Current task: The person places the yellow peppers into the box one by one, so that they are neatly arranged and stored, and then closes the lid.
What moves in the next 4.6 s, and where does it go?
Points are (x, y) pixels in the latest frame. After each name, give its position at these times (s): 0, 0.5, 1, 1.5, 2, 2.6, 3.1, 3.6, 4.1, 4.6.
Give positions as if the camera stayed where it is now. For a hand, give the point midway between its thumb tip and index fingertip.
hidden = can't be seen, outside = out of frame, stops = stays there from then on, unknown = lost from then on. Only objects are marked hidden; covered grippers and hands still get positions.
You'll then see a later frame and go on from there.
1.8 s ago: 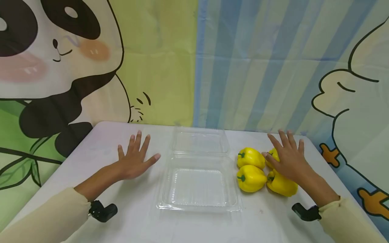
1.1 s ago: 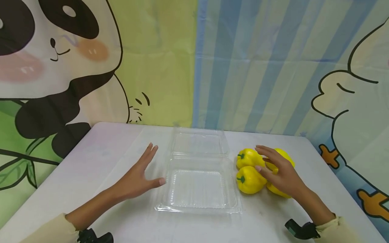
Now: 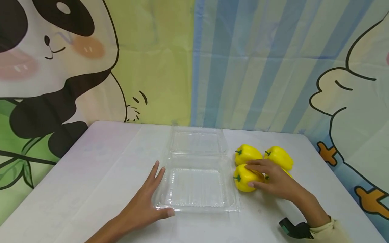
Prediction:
yellow bell pepper: (249, 178) (249, 179) (249, 179) (248, 179) (247, 179) (253, 173) (250, 167) (240, 170) (229, 177) (220, 185)
right hand: (246, 176) (244, 179) (245, 180) (242, 179) (241, 179) (248, 174) (250, 169) (241, 172) (228, 181) (218, 188)

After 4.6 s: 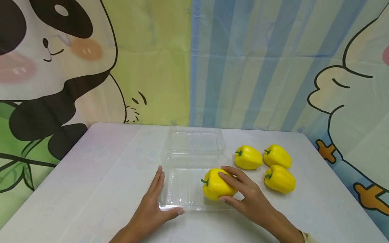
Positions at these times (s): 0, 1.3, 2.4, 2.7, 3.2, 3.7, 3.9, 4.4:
yellow bell pepper: (220, 184) (217, 190) stops

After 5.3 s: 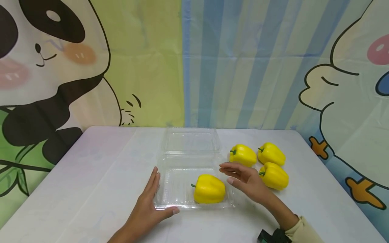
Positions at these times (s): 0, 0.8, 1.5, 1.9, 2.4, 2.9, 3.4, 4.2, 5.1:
yellow bell pepper: (243, 156) (243, 156) (243, 156) (243, 156) (241, 159) (239, 162) (239, 163) (239, 162) (239, 156)
right hand: (224, 173) (240, 157) (241, 156) (242, 157) (241, 158) (239, 161) (238, 161) (238, 160) (240, 154)

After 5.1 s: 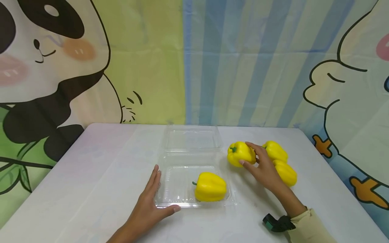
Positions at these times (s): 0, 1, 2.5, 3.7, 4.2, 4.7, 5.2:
yellow bell pepper: (241, 155) (237, 148) (218, 156) (209, 158) stops
right hand: (242, 152) (240, 146) (219, 153) (207, 157) stops

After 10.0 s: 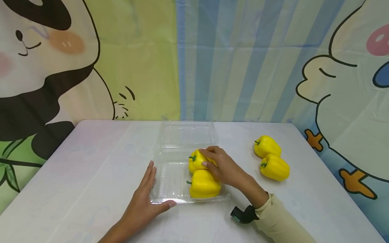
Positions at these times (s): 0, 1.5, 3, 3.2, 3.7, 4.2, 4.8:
right hand: (200, 158) (197, 158) (202, 153) (204, 152) (207, 151) (220, 155) (241, 158)

